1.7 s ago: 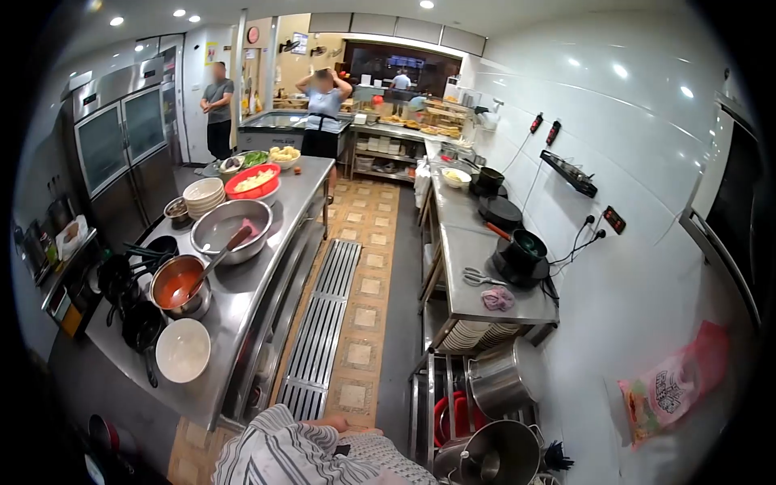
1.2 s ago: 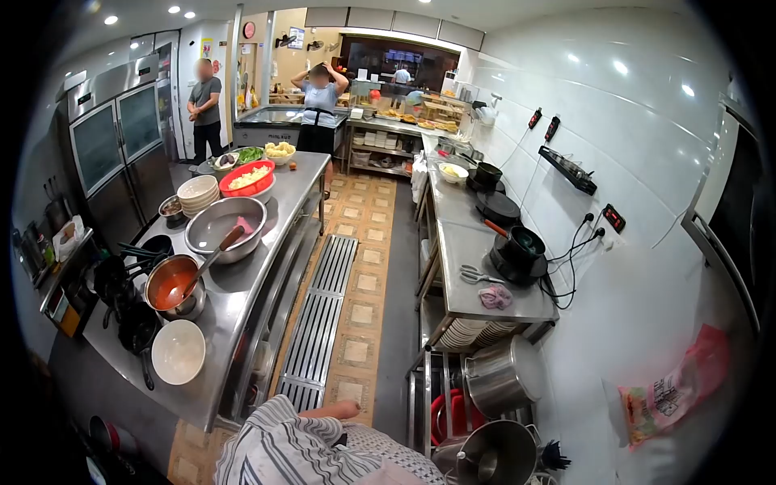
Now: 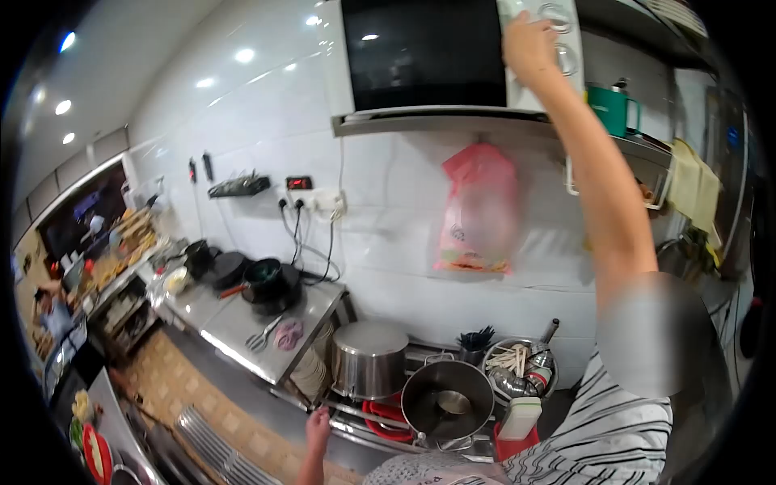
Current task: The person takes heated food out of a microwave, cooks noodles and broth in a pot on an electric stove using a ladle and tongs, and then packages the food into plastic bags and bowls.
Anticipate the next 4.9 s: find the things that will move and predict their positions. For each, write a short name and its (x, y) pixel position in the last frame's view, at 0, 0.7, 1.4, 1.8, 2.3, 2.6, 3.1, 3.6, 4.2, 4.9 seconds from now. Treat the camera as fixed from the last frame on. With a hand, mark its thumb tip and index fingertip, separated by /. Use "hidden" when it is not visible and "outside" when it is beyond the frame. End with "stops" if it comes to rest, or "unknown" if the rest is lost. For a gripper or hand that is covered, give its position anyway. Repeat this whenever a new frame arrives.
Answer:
microwave door: (422, 51) (427, 42) (311, 33) (269, 54) (313, 57) (445, 61) (437, 100) (402, 110) hidden hidden
white rectangular tray with fried pieces: hidden hidden (433, 80) (424, 82) (460, 66) (543, 237) (523, 316) (342, 356) (190, 411) (160, 331)
left hand: (325, 418)/(326, 414) (452, 102)/(444, 63) (350, 65)/outside (234, 88)/(206, 24) (294, 61)/(262, 22) (492, 85)/(459, 44) (485, 139)/(474, 106) (323, 398)/(330, 394) (187, 430)/(192, 431) (152, 340)/(156, 343)
right hand: (518, 36)/(528, 15) (509, 37)/(521, 2) (471, 76)/(468, 73) (446, 69)/(444, 68) (519, 72)/(513, 67) (617, 281)/(615, 266) (591, 350)/(587, 344) (382, 395)/(367, 389) (232, 398)/(227, 388) (166, 328)/(168, 332)

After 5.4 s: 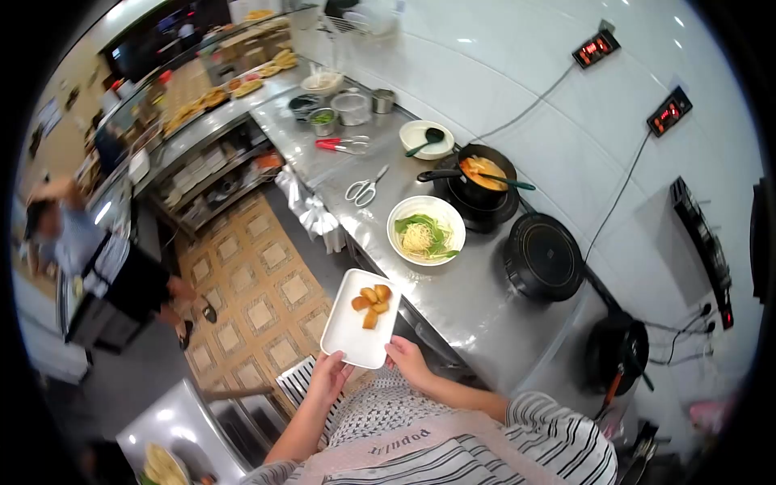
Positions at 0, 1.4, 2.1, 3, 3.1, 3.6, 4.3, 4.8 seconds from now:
white rectangular tray with fried pieces: (360, 319) (300, 183) (334, 210) (391, 210) stops
red-handled metal tongs: (342, 144) (328, 180) (367, 217) (474, 289) stops
dark green ladle: (503, 181) (503, 181) (503, 181) (504, 179) (503, 174) (479, 166) (472, 169) (483, 168)
left hand: (338, 355)/(340, 342) (269, 185)/(277, 186) (303, 211)/(311, 212) (350, 219)/(352, 221) (351, 214)/(354, 216) (342, 215)/(344, 218) (303, 279)/(306, 282) (326, 265)/(328, 269)
right hand: (385, 347)/(379, 345) (319, 199)/(340, 190) (356, 235)/(382, 225) (528, 183)/(520, 192) (520, 167)/(515, 175) (483, 181)/(478, 167) (474, 177)/(476, 170) (479, 172)/(485, 169)

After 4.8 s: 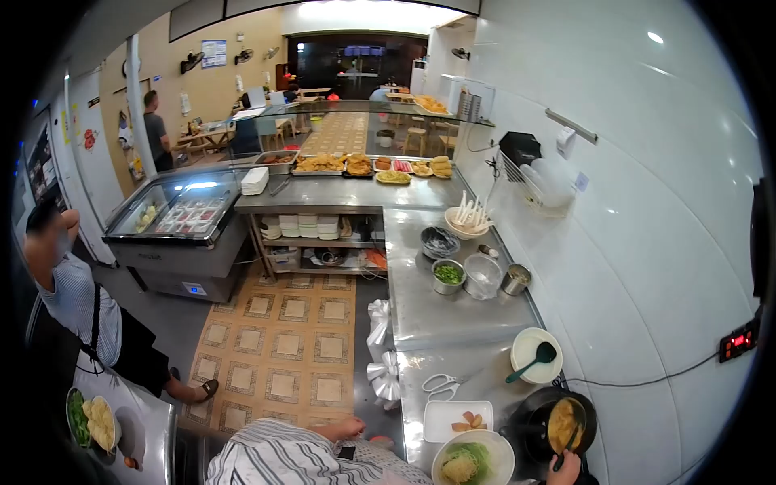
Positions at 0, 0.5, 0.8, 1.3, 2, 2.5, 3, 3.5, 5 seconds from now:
large white noodle bowl: (473, 461) (473, 461) (473, 461) (473, 461) (473, 461) (473, 467) (456, 399) (569, 383) (548, 387)
left hand: (364, 425)/(364, 430) (352, 426)/(351, 431) (356, 427)/(354, 430) (369, 423)/(366, 424) (422, 429)/(418, 432) (438, 462)/(452, 457) (416, 399)/(428, 399) (552, 396)/(548, 360) (514, 384)/(516, 375)
right hand: (559, 455)/(566, 453) (558, 467)/(564, 464) (551, 455)/(560, 448) (565, 455)/(576, 456) (555, 474)/(560, 474) (540, 477)/(547, 470) (556, 476)/(566, 470) outside/(561, 478) (595, 459)/(592, 459)

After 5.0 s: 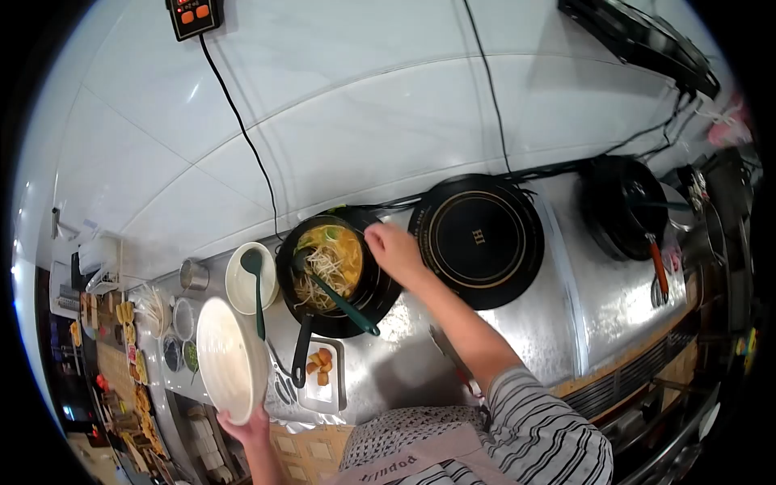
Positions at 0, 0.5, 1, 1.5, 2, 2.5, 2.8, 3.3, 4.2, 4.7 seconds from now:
white rectangular tray with fried pieces: (320, 376) (320, 376) (320, 376) (320, 376) (320, 376) (320, 376) (320, 376) (314, 376) (247, 364) (255, 271)
dark green ladle: (337, 297) (337, 297) (337, 297) (337, 297) (320, 288) (343, 320) (341, 316) (342, 318) (336, 299) (303, 316)
large white noodle bowl: (230, 360) (254, 419) (276, 454) (275, 436) (297, 438) (371, 385) stops
left hand: (226, 411)/(230, 379) (257, 471)/(255, 441) outside/(282, 462) (307, 477)/(272, 455) (305, 471)/(293, 447) (352, 420)/(350, 394) (339, 414)/(343, 408) (310, 409)/(313, 411) (227, 397)/(233, 390) (203, 293)/(214, 297)
right hand: (367, 240)/(367, 241) (344, 211)/(347, 211) (323, 287)/(330, 270) (293, 436)/(293, 428) (334, 316)/(326, 282) (376, 362)/(368, 351) (366, 350)/(359, 338) (364, 357)/(359, 345) (364, 344)/(360, 327) (339, 368)/(328, 357)

